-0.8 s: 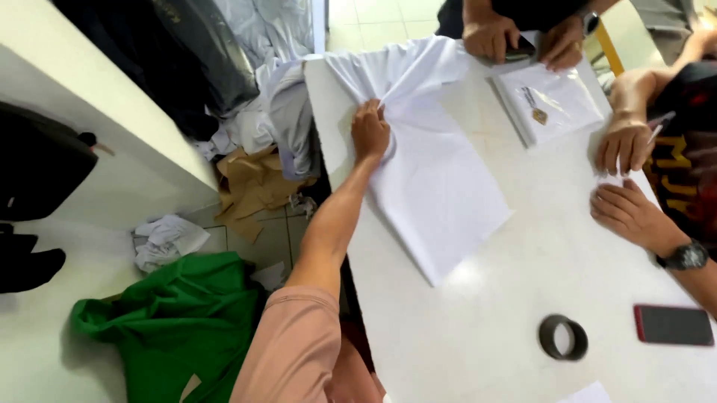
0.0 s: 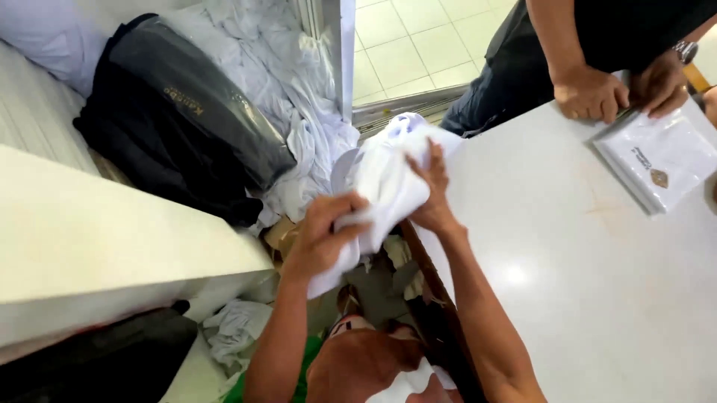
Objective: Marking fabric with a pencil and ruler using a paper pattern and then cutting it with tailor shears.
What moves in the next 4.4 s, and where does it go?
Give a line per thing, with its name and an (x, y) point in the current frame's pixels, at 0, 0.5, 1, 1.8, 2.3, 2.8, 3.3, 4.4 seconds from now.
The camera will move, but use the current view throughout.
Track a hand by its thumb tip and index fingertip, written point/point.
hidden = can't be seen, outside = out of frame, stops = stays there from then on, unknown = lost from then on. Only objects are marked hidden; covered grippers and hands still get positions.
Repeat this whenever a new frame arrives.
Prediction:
large white fabric: (381, 190) (299, 264) (390, 197) (336, 172) (336, 172) hidden hidden hidden
left hand: (371, 223)/(364, 218) (327, 178)/(330, 177) (343, 206)/(350, 201) unknown
right hand: (392, 201)/(406, 156) (288, 319)/(300, 318) (407, 165)/(413, 165) (393, 334)/(401, 331) outside outside outside outside

